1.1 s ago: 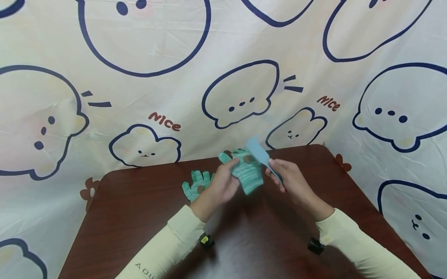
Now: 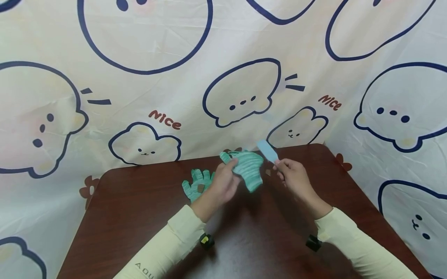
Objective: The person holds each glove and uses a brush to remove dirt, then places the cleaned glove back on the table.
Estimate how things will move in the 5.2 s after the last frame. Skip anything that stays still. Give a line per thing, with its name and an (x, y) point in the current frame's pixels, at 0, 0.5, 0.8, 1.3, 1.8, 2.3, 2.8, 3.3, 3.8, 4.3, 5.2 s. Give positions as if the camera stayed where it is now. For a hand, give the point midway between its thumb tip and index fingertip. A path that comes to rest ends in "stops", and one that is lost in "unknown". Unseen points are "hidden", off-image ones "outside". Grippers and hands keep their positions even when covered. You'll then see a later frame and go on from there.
light blue brush: (272, 157) (258, 164) (260, 161) (275, 153) (255, 161) (263, 156) (266, 157) (269, 155) (260, 161) stops
right hand: (271, 165) (258, 172) (260, 168) (273, 161) (255, 170) (266, 166) (267, 166) (271, 165) (262, 170) stops

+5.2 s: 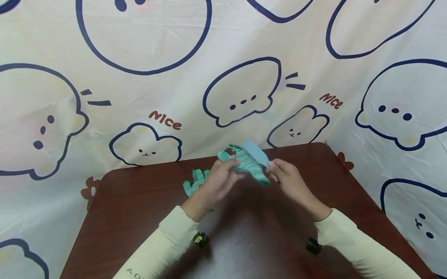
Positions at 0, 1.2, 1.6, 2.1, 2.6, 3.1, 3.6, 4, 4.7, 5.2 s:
light blue brush: (262, 158) (263, 157) (278, 151) (257, 158) (279, 151) (254, 160) (277, 151) (255, 160) (274, 152) (260, 159)
right hand: (265, 169) (267, 167) (276, 159) (261, 168) (277, 159) (258, 170) (275, 160) (259, 168) (274, 161) (263, 167)

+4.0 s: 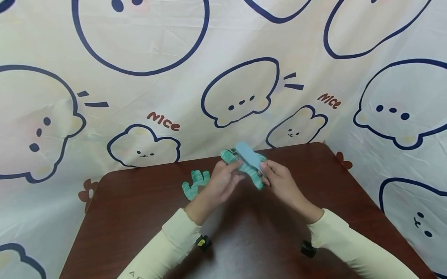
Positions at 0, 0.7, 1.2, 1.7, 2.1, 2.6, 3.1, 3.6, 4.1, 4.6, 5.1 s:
light blue brush: (254, 160) (273, 152) (259, 159) (277, 152) (253, 161) (270, 152) (256, 158) (270, 151) (259, 158) (259, 157) (269, 155)
left hand: (238, 157) (229, 158) (235, 156) (232, 157) (237, 158) (228, 157) (235, 155) (229, 155) (238, 159) (234, 154) (231, 156)
right hand: (258, 169) (273, 161) (262, 167) (277, 161) (258, 171) (271, 161) (259, 168) (270, 162) (262, 169) (261, 167) (269, 166)

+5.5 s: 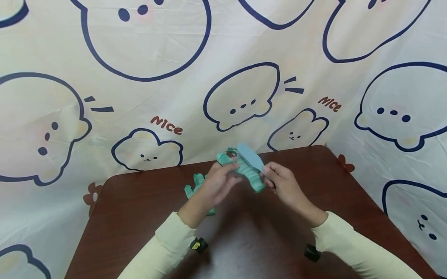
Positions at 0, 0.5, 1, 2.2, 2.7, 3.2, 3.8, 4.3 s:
light blue brush: (256, 163) (274, 153) (258, 161) (261, 159) stops
right hand: (259, 172) (275, 164) (261, 170) (264, 167) (267, 168) stops

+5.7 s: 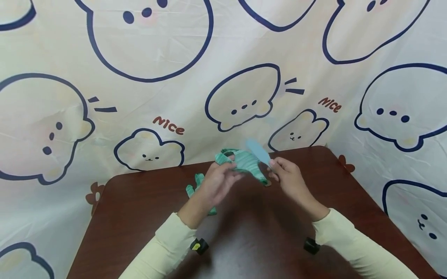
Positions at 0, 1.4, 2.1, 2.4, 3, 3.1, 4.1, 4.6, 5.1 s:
light blue brush: (264, 157) (269, 154) (258, 159) (266, 157) (257, 164) (259, 164) (258, 165) (266, 158) (275, 157)
right hand: (267, 166) (268, 163) (262, 169) (269, 166) (261, 173) (262, 172) (262, 173) (269, 166) (276, 166)

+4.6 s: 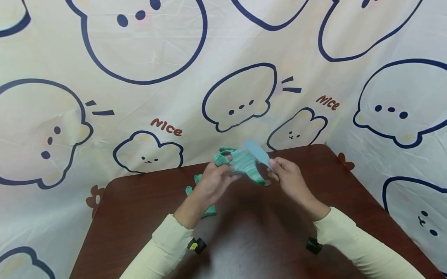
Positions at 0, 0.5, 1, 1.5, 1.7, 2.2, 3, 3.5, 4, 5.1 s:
light blue brush: (263, 157) (273, 156) (268, 159) (266, 162) (265, 162) (267, 166) (267, 168) stops
left hand: (230, 160) (222, 161) (228, 160) (227, 159) (228, 160) (235, 168) (235, 171) (228, 176) (202, 173) (200, 192)
right hand: (267, 166) (274, 165) (270, 168) (267, 170) (266, 171) (268, 173) (268, 175) stops

